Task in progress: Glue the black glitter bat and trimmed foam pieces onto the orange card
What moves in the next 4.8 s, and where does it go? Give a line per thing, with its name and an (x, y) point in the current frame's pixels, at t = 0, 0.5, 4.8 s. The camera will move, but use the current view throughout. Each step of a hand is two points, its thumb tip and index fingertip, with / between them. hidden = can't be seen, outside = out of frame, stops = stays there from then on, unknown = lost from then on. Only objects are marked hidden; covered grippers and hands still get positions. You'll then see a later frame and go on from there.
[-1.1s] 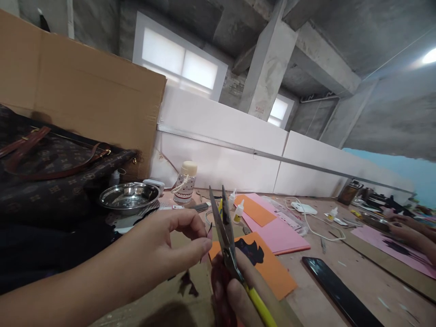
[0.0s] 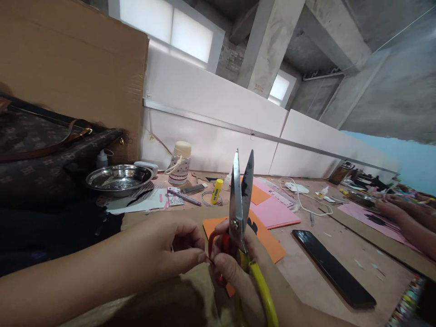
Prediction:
small pink-backed black glitter foam piece: (208, 259) (207, 247) (190, 199)
left hand: (210, 255)/(198, 264) (221, 263)/(211, 262) (208, 213)/(202, 221)

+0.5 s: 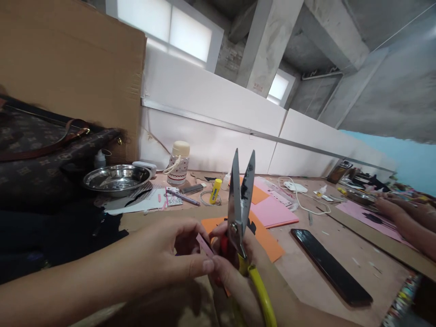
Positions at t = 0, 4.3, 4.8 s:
small pink-backed black glitter foam piece: (205, 247) (188, 200) (187, 199)
left hand: (220, 263)/(209, 262) (206, 213)/(200, 222) (210, 216)/(199, 222)

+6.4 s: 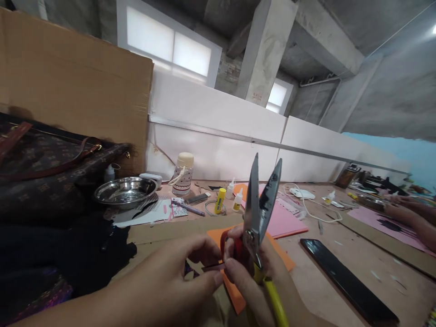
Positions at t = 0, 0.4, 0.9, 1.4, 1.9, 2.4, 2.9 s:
scissors with yellow and red handles: (252, 242) (245, 249) (239, 248) (248, 248) (244, 252) (247, 250) (232, 255)
small pink-backed black glitter foam piece: (214, 267) (217, 265) (212, 228) (219, 253) (214, 262) (220, 256) (207, 220)
right hand: (224, 257)/(225, 239) (214, 265)/(217, 243) (230, 286)/(217, 260) (225, 272)/(221, 251) (213, 270)/(216, 251) (212, 267)/(216, 250) (209, 268)/(210, 260)

